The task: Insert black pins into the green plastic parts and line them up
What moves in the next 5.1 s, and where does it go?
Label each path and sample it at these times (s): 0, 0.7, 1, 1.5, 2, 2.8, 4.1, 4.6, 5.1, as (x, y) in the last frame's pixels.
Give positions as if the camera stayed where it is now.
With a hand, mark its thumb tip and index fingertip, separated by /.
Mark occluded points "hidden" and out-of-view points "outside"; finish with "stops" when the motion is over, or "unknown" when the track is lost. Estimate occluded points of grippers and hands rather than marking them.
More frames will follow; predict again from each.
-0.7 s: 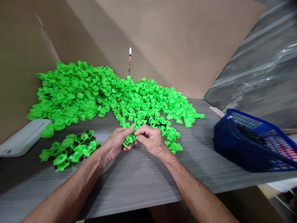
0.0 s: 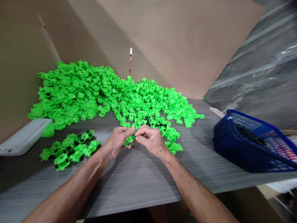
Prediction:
green plastic part: (130, 141) (130, 140) (130, 141) (108, 150) (88, 158) (88, 154) stops
green plastic part: hidden hidden hidden (123, 132) (123, 132) (129, 132) (132, 135) (131, 137) (130, 138)
left hand: (140, 128)/(136, 136) (141, 128)/(135, 136) (141, 129)/(135, 135) (116, 120)/(115, 123) (100, 134)/(100, 130) (128, 138)/(130, 134) (132, 133)/(134, 128) (133, 133)/(136, 130) (135, 128)/(135, 132)
right hand: (136, 137)/(135, 138) (136, 138)/(135, 138) (136, 138)/(135, 140) (140, 133)/(139, 133) (137, 139)/(131, 139) (147, 132)/(143, 126) (150, 128)/(145, 128) (139, 134)/(137, 137) (136, 136)/(135, 140)

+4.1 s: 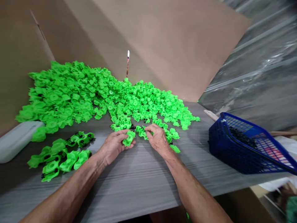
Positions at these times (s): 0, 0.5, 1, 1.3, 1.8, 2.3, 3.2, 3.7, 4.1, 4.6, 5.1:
left hand: (130, 137)/(131, 131) (130, 137)/(133, 134) (133, 132)/(132, 136) (135, 131)/(131, 135) (134, 130)/(132, 135) (133, 129)/(132, 135) (134, 130)/(131, 136) (133, 131)/(131, 137) stops
right hand: (147, 131)/(143, 131) (136, 137)/(134, 140) (134, 140)/(132, 144) (133, 142)/(132, 143) (134, 140)/(134, 142) (134, 140)/(133, 143) stops

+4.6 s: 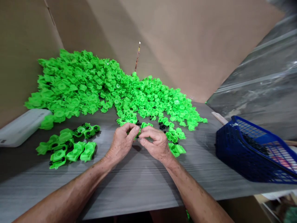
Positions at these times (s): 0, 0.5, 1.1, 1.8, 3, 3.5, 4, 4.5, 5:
green plastic part: (137, 134) (137, 135) (135, 132) (139, 133) (137, 136) (135, 138) (134, 140) (135, 138) (137, 140)
left hand: (140, 127)/(138, 133) (140, 127)/(137, 133) (140, 135)/(133, 130) (138, 132)/(131, 126) (137, 131)/(138, 129) (136, 126)/(141, 133) (144, 129)/(140, 136) (144, 128)/(140, 136) (144, 129)/(143, 135)
right hand: (141, 138)/(139, 141) (140, 137)/(139, 140) (157, 138)/(152, 136) (147, 140)/(145, 139) (148, 136)/(148, 139) (141, 137)/(140, 140) (139, 138)/(139, 141) (141, 137)/(140, 140) (144, 137)/(141, 140)

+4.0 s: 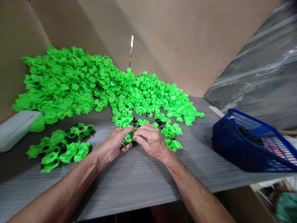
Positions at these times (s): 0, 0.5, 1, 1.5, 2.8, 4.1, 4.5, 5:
green plastic part: (129, 138) (129, 136) (131, 138) (130, 135) (96, 144) stops
green plastic part: hidden hidden hidden hidden (134, 130) (135, 137) stops
left hand: (138, 127)/(135, 134) (138, 125)/(134, 134) (138, 126)/(138, 133) (135, 123)/(136, 130) (135, 138)/(136, 130) (136, 145)/(142, 135) (137, 144)/(141, 133) (140, 128)/(142, 132)
right hand: (133, 136)/(134, 139) (136, 135)/(134, 138) (138, 135)/(135, 138) (136, 133)/(135, 135) (145, 127)/(143, 128) (142, 134)/(139, 138) (143, 135)/(139, 139) (140, 136)/(139, 135)

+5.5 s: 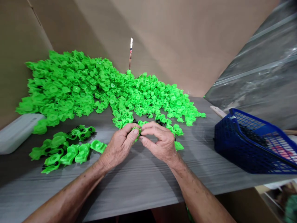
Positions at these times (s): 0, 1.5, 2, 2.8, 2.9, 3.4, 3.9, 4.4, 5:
green plastic part: (136, 133) (115, 131) (122, 134) (130, 133) (130, 133) (129, 133) (128, 133) (124, 131) (122, 129)
left hand: (138, 130)/(142, 129) (129, 127)/(125, 121) (131, 129)/(126, 124) (130, 130)/(128, 130) (131, 130)/(128, 130) (132, 130)/(133, 128) (134, 126)/(133, 128) (134, 124)/(131, 126) (126, 123)/(127, 123)
right hand: (141, 136)/(139, 137) (135, 123)/(135, 122) (142, 128)/(138, 128) (140, 128)/(138, 130) (138, 131)/(136, 134) (135, 134)/(132, 136) (135, 135)/(133, 139) (133, 134)/(131, 136) (134, 130)/(133, 131)

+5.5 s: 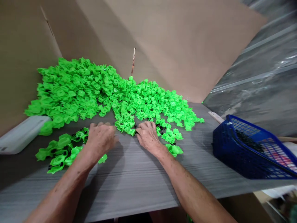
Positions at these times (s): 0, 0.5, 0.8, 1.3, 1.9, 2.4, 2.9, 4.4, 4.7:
green plastic part: (103, 158) (100, 152) stops
green plastic part: (129, 130) (132, 134) (131, 132) (129, 137) (128, 136) (130, 135) (134, 133) (130, 134) (129, 135)
left hand: (117, 136)/(115, 138) (130, 136)/(133, 136) (133, 135)/(133, 129) (133, 128)/(135, 130) (134, 127)/(136, 133) (137, 126)/(136, 134) (135, 127)/(137, 129) (132, 124)/(136, 128) (130, 123)/(136, 126)
right hand: (137, 134)/(136, 134) (141, 133)/(140, 135) (143, 130)/(140, 130) (138, 134)/(135, 135) (136, 136)/(132, 137) (134, 137)/(133, 137) (135, 136)/(134, 139) (136, 134)/(134, 132) (137, 134)/(135, 131)

